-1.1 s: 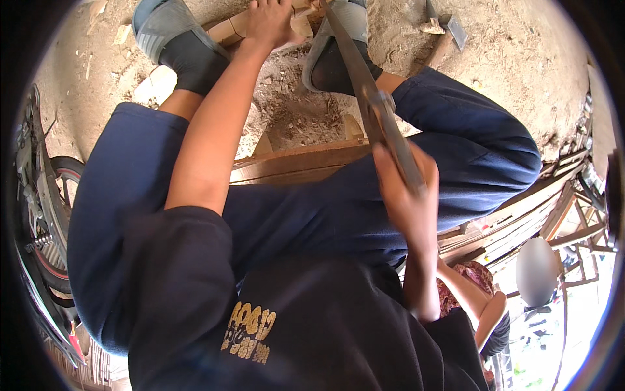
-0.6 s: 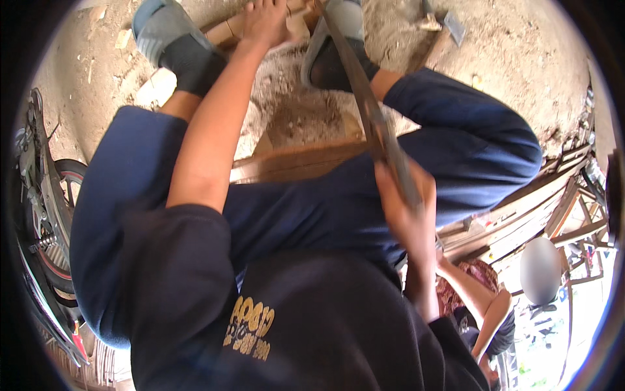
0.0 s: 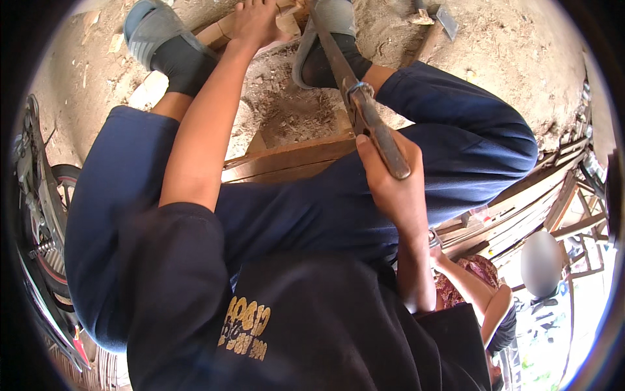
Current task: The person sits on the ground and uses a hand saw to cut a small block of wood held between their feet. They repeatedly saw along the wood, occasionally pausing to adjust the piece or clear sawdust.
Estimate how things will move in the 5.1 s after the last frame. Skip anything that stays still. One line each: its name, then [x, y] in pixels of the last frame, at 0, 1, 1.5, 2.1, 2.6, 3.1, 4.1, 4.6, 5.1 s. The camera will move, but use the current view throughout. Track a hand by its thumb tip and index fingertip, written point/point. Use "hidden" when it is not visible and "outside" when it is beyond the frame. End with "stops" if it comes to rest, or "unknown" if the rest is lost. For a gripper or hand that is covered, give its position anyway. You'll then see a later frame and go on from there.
hand saw with wooden handle: [353, 88] [361, 95] [366, 101] [359, 83] [369, 125] [350, 74] [349, 59] [349, 65] [353, 60]
left hand: [275, 29]/[268, 2] [266, 26]/[262, 1] [278, 30]/[270, 3] [294, 21]/[274, 1] [280, 14]/[262, 2] [284, 11]/[264, 1] [278, 4]/outside [281, 10]/[253, 4] outside/[250, 10]
right hand: [364, 151]/[372, 165] [377, 156]/[383, 175] [376, 161]/[380, 172] [366, 145]/[373, 161] [375, 185]/[380, 194] [352, 130]/[360, 146] [354, 99]/[358, 114] [352, 105]/[361, 126] [363, 103]/[372, 124]

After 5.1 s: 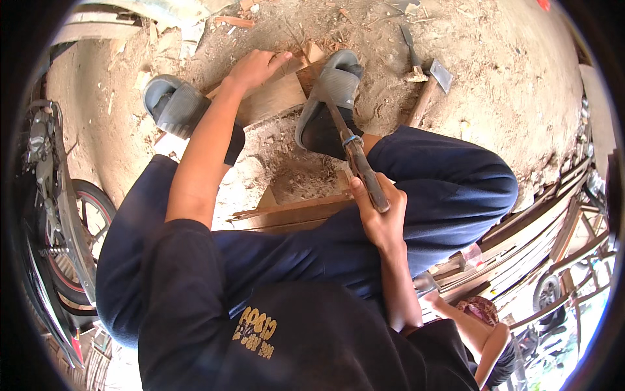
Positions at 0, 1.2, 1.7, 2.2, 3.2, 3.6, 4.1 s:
hand saw with wooden handle: [348, 137] [368, 136] [345, 153] [356, 183] [349, 192] [350, 155] [364, 196]
left hand: [292, 56]/[266, 70] [297, 84]/[287, 51] [299, 80]/[274, 57] [301, 81]/[276, 56] [295, 84]/[267, 66] [302, 83]/[275, 64] [299, 79]/[269, 62]
right hand: [354, 176]/[362, 193] [370, 182]/[373, 198] [352, 200]/[364, 218] [355, 235]/[368, 250] [346, 237]/[355, 246] [353, 202]/[356, 213] [371, 248]/[378, 260]

